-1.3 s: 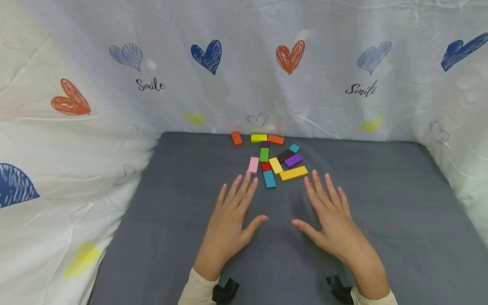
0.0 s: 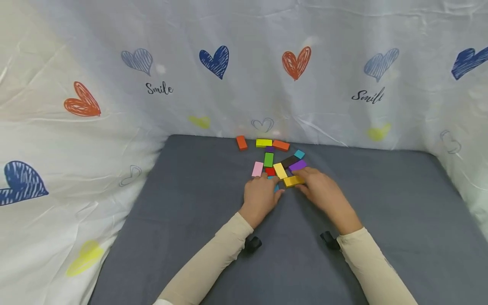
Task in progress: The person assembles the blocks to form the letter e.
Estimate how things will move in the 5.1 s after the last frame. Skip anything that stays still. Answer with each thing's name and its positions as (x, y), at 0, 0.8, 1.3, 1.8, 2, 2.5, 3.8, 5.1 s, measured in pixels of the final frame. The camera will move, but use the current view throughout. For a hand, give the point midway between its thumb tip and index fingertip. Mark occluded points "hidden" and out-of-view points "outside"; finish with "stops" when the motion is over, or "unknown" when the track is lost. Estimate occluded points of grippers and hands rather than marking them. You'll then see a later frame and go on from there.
light blue rectangular block: (275, 185) (272, 187) (267, 206) (266, 214) stops
long yellow block: (296, 180) (296, 184) (298, 205) (294, 214) stops
left hand: (279, 186) (268, 188) (265, 207) (265, 215) (266, 216) (265, 215) (280, 224) (282, 227)
right hand: (294, 182) (294, 186) (294, 208) (290, 217) (289, 218) (285, 218) (283, 217) (297, 196)

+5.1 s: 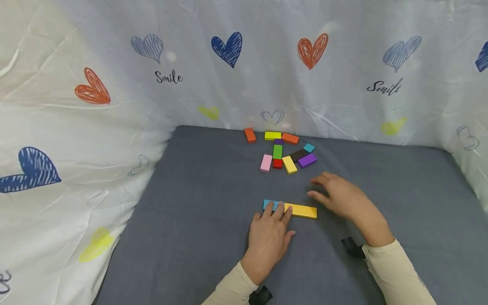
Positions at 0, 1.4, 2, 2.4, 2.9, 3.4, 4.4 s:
purple rectangular block: (307, 160) (308, 166) (313, 178) (316, 186) (316, 191) (316, 192) (316, 196)
right hand: (309, 190) (308, 168) (312, 181) (315, 191) (315, 196) (315, 197) (318, 175)

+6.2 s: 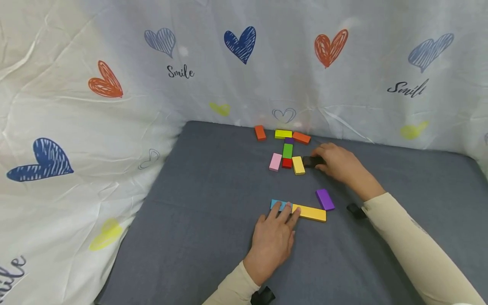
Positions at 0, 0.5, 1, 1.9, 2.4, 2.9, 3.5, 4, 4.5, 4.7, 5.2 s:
black rectangular block: (313, 161) (311, 169) (307, 179) (307, 181) stops
right hand: (313, 163) (311, 172) (307, 181) (307, 184) (307, 184) (307, 180) (311, 176) (301, 165) (298, 170) stops

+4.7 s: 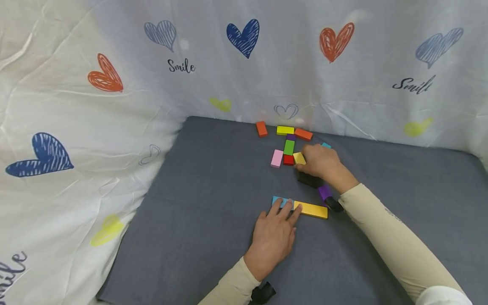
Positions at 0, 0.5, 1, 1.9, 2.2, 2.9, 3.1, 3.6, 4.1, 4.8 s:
short pale yellow block: (300, 159) (301, 159) (297, 160) (287, 174) stops
right hand: (300, 165) (303, 166) (299, 162) (289, 176) (289, 176) (289, 176) (291, 172) (310, 156) (308, 148) (306, 137)

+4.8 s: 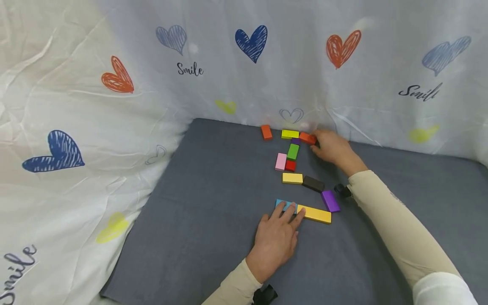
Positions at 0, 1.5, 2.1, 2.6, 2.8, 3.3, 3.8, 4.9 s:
orange rectangular block: (308, 138) (279, 164) (271, 180) stops
right hand: (311, 142) (283, 165) (274, 179) (274, 181) (274, 181) (275, 180) (287, 172) (321, 214)

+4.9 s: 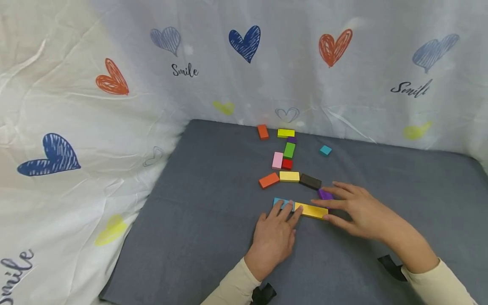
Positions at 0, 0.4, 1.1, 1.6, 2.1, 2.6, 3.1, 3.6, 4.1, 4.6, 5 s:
pink rectangular block: (278, 160) (278, 160) (278, 160) (278, 160) (279, 161) (280, 160) (276, 154) (270, 162) (263, 179) (257, 194) (258, 200)
left hand: (298, 221) (298, 220) (299, 214) (271, 161) (278, 158) (278, 162) (275, 155) (269, 163) (262, 181) (255, 196) (256, 201)
right hand: (317, 211) (318, 222) (321, 224) (322, 223) stops

